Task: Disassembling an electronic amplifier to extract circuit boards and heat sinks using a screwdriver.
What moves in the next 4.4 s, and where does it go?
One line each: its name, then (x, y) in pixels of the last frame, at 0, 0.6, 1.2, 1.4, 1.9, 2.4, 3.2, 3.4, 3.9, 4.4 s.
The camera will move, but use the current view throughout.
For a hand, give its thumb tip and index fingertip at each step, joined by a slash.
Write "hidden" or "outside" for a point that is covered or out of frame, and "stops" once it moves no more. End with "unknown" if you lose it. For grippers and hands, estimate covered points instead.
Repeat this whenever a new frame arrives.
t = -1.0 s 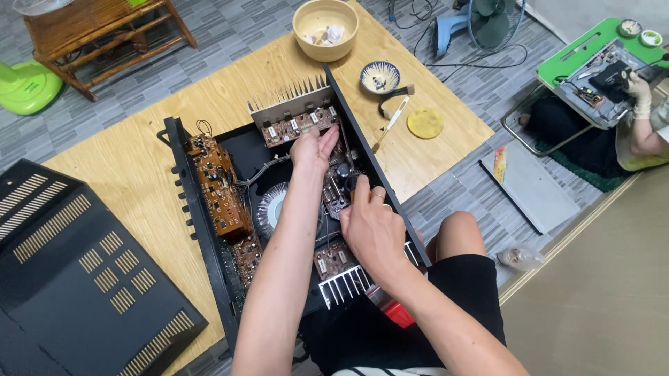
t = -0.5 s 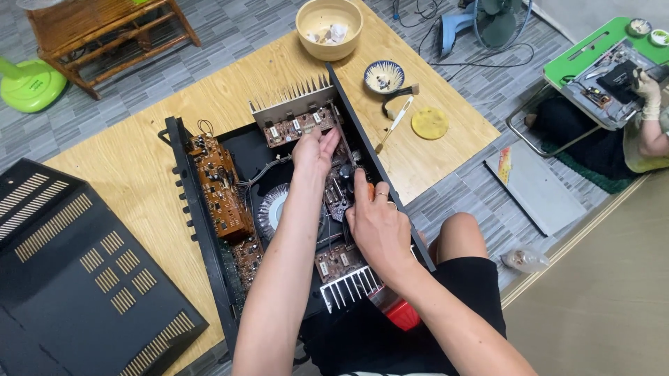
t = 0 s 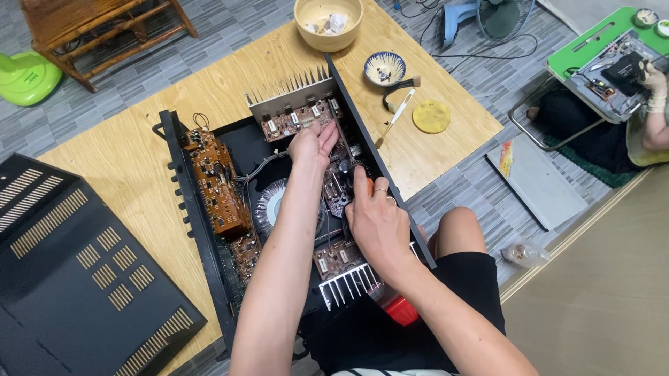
left hand: (315, 123)/(315, 124) (315, 123)/(317, 123) (315, 123)/(318, 122) (315, 122)/(318, 123) (315, 122)/(319, 122) (314, 122)/(318, 123) (314, 122)/(318, 123) (315, 122)/(318, 124) (332, 122)/(334, 132) (342, 122)/(342, 116)
right hand: (359, 203)/(361, 169) (358, 205)/(362, 170) (359, 205)/(363, 172) (360, 205)/(363, 171) (361, 204)/(364, 170) (355, 197)/(369, 177) (358, 208)/(363, 182) (362, 206)/(364, 185) (372, 205)/(375, 199) (374, 208)/(364, 177)

